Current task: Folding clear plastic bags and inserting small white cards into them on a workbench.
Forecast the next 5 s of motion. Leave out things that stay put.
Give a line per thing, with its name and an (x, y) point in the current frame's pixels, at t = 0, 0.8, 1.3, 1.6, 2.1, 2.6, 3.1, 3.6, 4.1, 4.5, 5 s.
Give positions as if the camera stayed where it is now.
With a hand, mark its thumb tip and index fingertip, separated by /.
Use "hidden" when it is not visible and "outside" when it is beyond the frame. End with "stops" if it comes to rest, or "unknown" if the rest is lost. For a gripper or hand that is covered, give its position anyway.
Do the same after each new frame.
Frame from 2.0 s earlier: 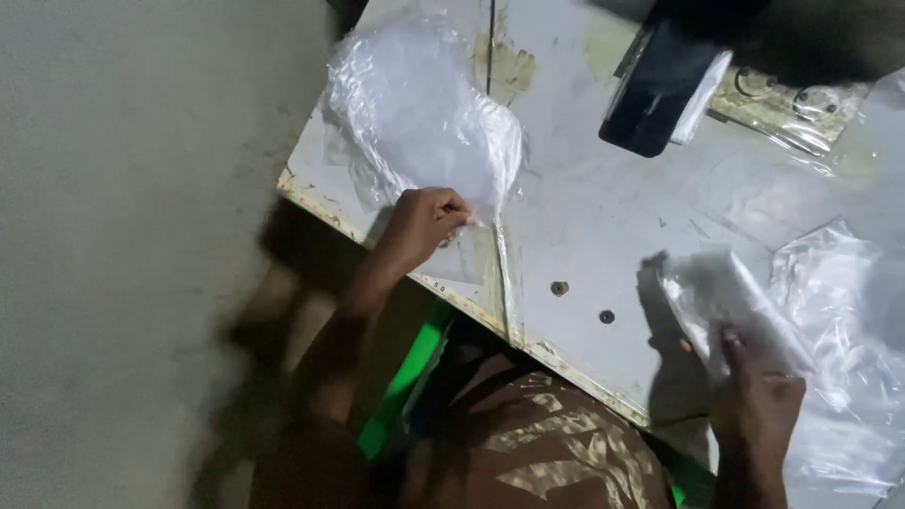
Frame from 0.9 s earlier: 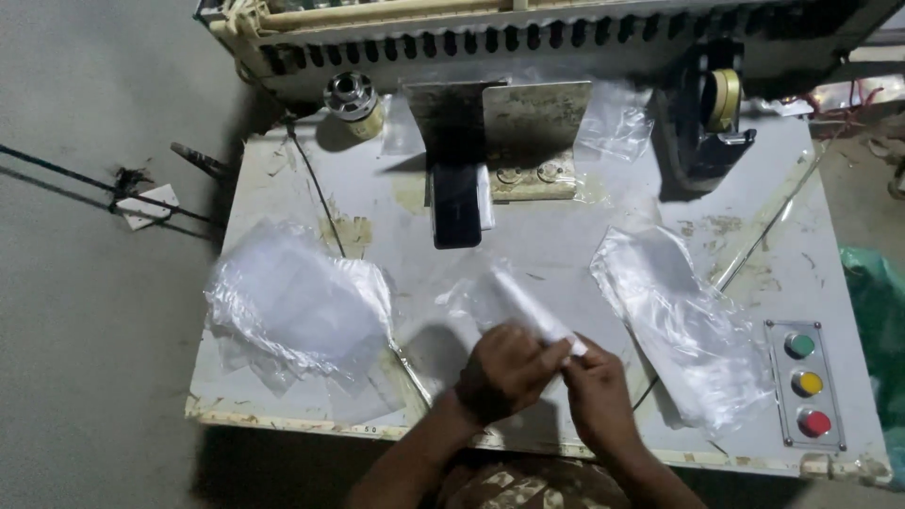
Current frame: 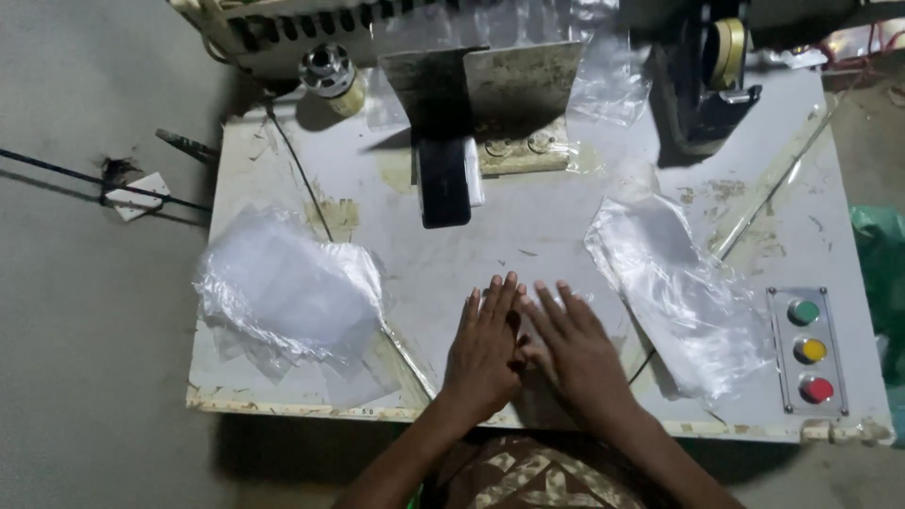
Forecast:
bundle of clear plastic bags: (529, 344) (542, 363) (542, 404) (536, 317) (538, 315) (570, 319) (615, 376) (612, 370) (661, 334) (704, 302) (704, 302)
bundle of clear plastic bags: (674, 297) (674, 297) (674, 297) (674, 297) (674, 297) (674, 297) (674, 297) (683, 291) (600, 416) (551, 422) (537, 409)
left hand: (528, 346)/(526, 287) (538, 349)/(536, 321) (535, 378)/(538, 345) (520, 328)/(541, 313) (511, 348)/(554, 324) (567, 347)/(591, 327) (615, 355)/(623, 358) (629, 311)/(611, 296) (534, 393)/(559, 389) (507, 450)/(511, 479) (517, 398)/(505, 404)
right hand: (525, 351)/(523, 297) (557, 347)/(550, 317) (553, 378)/(547, 362) (558, 315)/(554, 314) (732, 59)/(749, 93) (689, 187)/(683, 178) (623, 356)/(678, 344) (659, 280)/(688, 267) (635, 456)/(592, 428) (617, 417)/(607, 353) (600, 390)/(559, 386)

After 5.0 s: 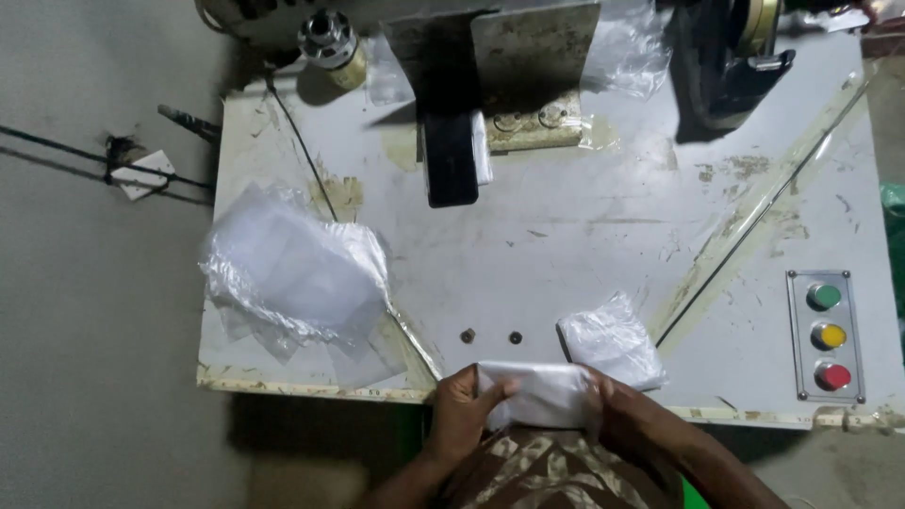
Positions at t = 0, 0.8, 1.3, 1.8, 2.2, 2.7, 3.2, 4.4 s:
bundle of clear plastic bags: (537, 394) (580, 333) (542, 321) (571, 326) (532, 300) (553, 301) (555, 322) (559, 365)
small clear wrapper bag: hidden (328, 322) (427, 321) (521, 284) (532, 288) (563, 300) (578, 318) hidden
left hand: (517, 383)/(505, 389) (345, 297)/(332, 292) (423, 312)/(434, 299) (506, 332)/(520, 280) (555, 313)/(565, 297) (583, 375)/(592, 357) (551, 318)/(532, 271) (547, 351)/(544, 343)
right hand: (602, 377)/(561, 371) (592, 348)/(585, 320) (573, 347)/(554, 327) (590, 322)/(581, 310) (556, 333)/(572, 314) (593, 309)/(578, 298) (612, 295)/(610, 271) (563, 345)/(555, 342)

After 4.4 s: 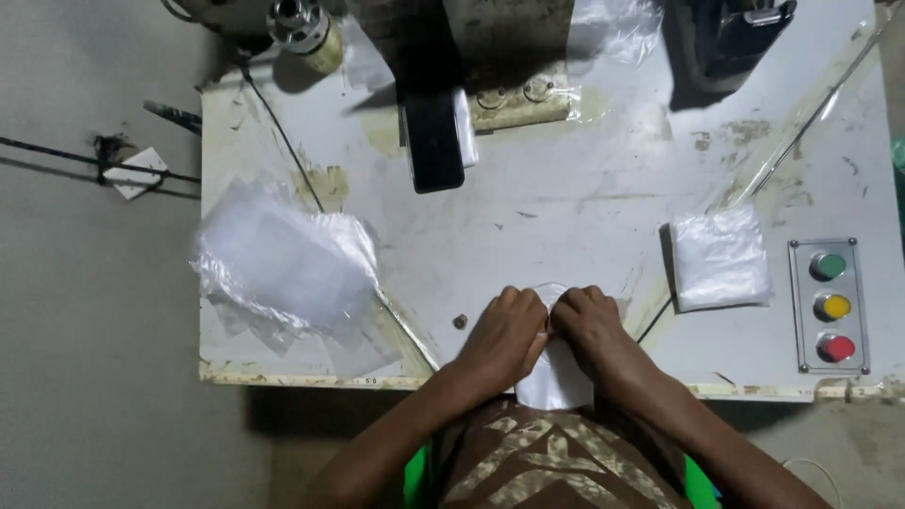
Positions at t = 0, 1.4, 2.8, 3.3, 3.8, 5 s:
bundle of clear plastic bags: (720, 259) (720, 259) (686, 289) hidden hidden hidden
bundle of clear plastic bags: (553, 353) (548, 274) (695, 287) hidden hidden hidden
left hand: (543, 337)/(539, 330) (535, 308)/(565, 282) (716, 254)/(685, 250) (571, 175)/(605, 168) (501, 174)/(524, 170) (518, 188)/(524, 178)
right hand: (560, 330)/(552, 327) (778, 11)/(759, 43) (708, 316)/(711, 285) outside outside (636, 71)/(657, 52)

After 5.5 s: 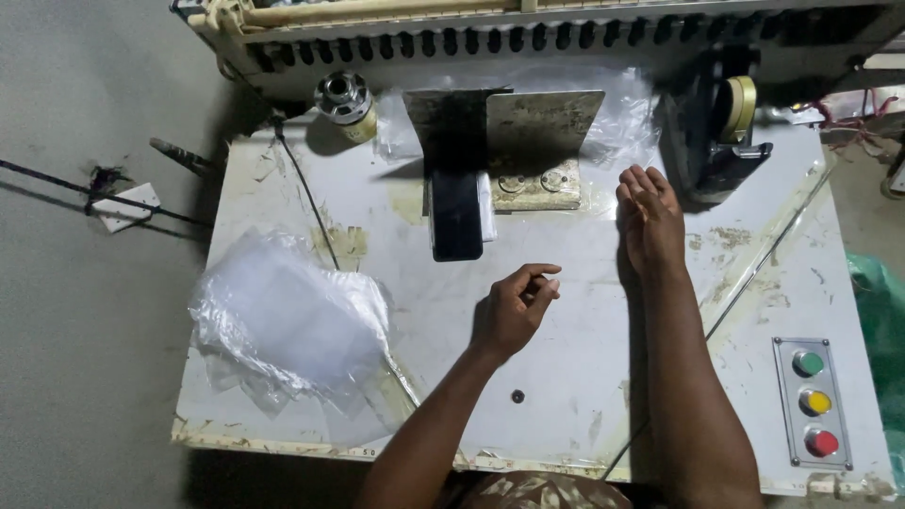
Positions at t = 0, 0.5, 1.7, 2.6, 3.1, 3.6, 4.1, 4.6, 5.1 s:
bundle of clear plastic bags: hidden hidden hidden (611, 102) (665, 139) (650, 315) (496, 406) (444, 348) (560, 363)
bundle of clear plastic bags: hidden hidden hidden hidden hidden hidden (622, 345) (666, 349) (678, 317)
left hand: (554, 284)/(558, 275) (558, 285)/(561, 276) (558, 286)/(562, 277) (562, 285)/(567, 277) (594, 292)/(581, 265) (637, 328)/(638, 335) (465, 410)/(457, 416) (439, 341)/(437, 335) (547, 362)/(542, 358)
right hand: (634, 189)/(652, 170) (635, 190)/(653, 169) (635, 190)/(651, 168) (624, 78)/(614, 103) (683, 158)/(685, 154) (791, 404)/(792, 353) (560, 385)/(546, 344) (680, 331)/(687, 335) (636, 397)/(642, 308)

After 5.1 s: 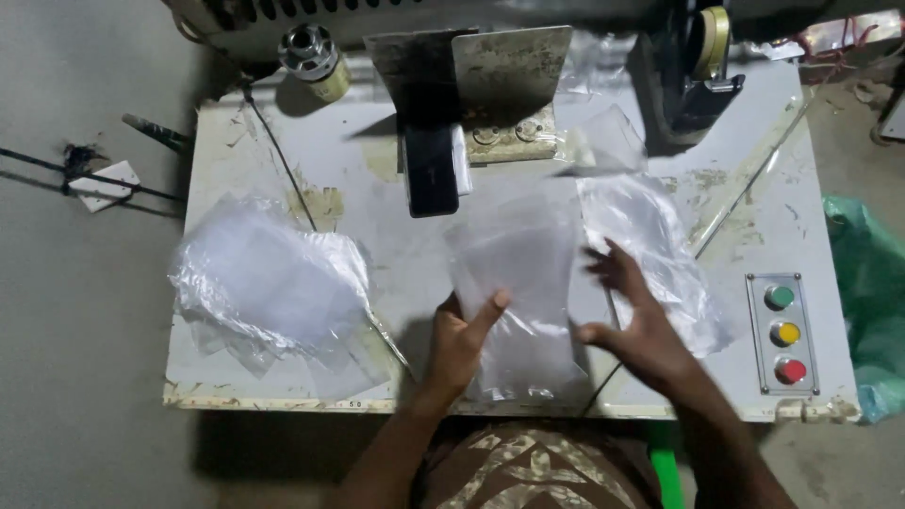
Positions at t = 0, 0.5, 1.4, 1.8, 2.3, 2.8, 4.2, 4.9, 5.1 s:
bundle of clear plastic bags: (519, 297) (570, 354) (539, 423) (528, 329) (574, 324) (483, 383) (523, 325) (529, 320) (532, 337)
small clear wrapper bag: hidden hidden hidden hidden (315, 328) (474, 353) (528, 324) (534, 314) (534, 319)
left hand: (505, 295)/(503, 294) (484, 352)/(513, 344) (492, 425)/(480, 412) (486, 333)/(480, 291) (328, 318)/(314, 314) (459, 349)/(468, 341) (521, 338)/(502, 291) (508, 336)/(498, 294) (526, 341)/(506, 293)
right hand: (586, 319)/(599, 240) (565, 374)/(552, 350) (570, 398)/(533, 400) (556, 343)/(560, 354) (573, 339)/(565, 312) (492, 382)/(477, 362) (548, 311)/(531, 308) (534, 333)/(542, 283) (542, 338)/(541, 296)

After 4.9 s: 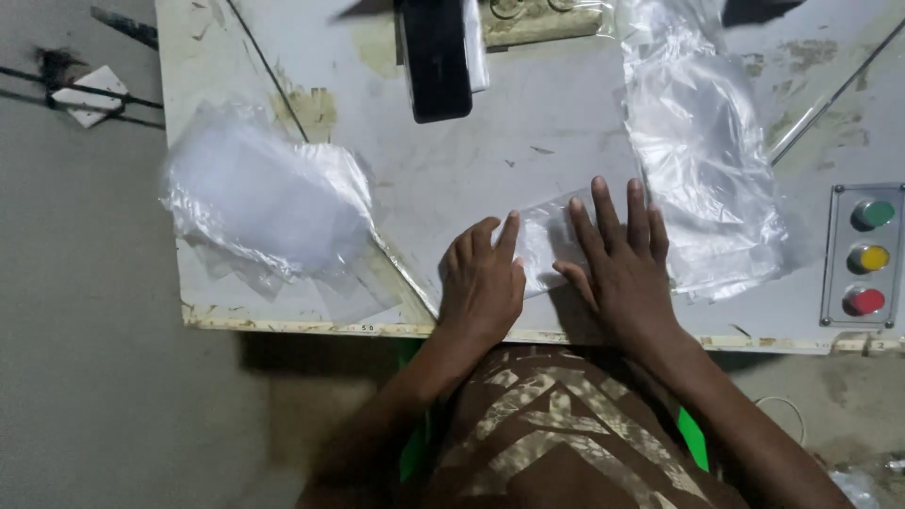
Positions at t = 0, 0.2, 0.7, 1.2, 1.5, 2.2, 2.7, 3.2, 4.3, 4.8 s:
bundle of clear plastic bags: (552, 247) (554, 266) (557, 323) (554, 331) (549, 260) (569, 236) (611, 231) (640, 289) (610, 292) (610, 292)
bundle of clear plastic bags: (703, 170) (703, 170) (703, 170) (703, 170) (703, 170) (703, 170) (703, 170) (695, 163) (548, 203) (532, 342)
left hand: (527, 265)/(517, 216) (547, 270)/(527, 216) (548, 291)/(549, 281) (551, 288)/(550, 284) (518, 237)/(546, 212) (542, 271)/(578, 249) (612, 271)/(638, 261) (612, 264)/(611, 219) (504, 260)/(514, 227) (496, 368)/(510, 346)
right hand: (557, 262)/(570, 204) (566, 267)/(568, 219) (567, 298)/(564, 293) (572, 296)/(558, 281) (651, 167)/(658, 108) outside (641, 283)/(652, 276) (699, 185)/(762, 152) (575, 270)/(575, 236) (593, 343)/(597, 302)

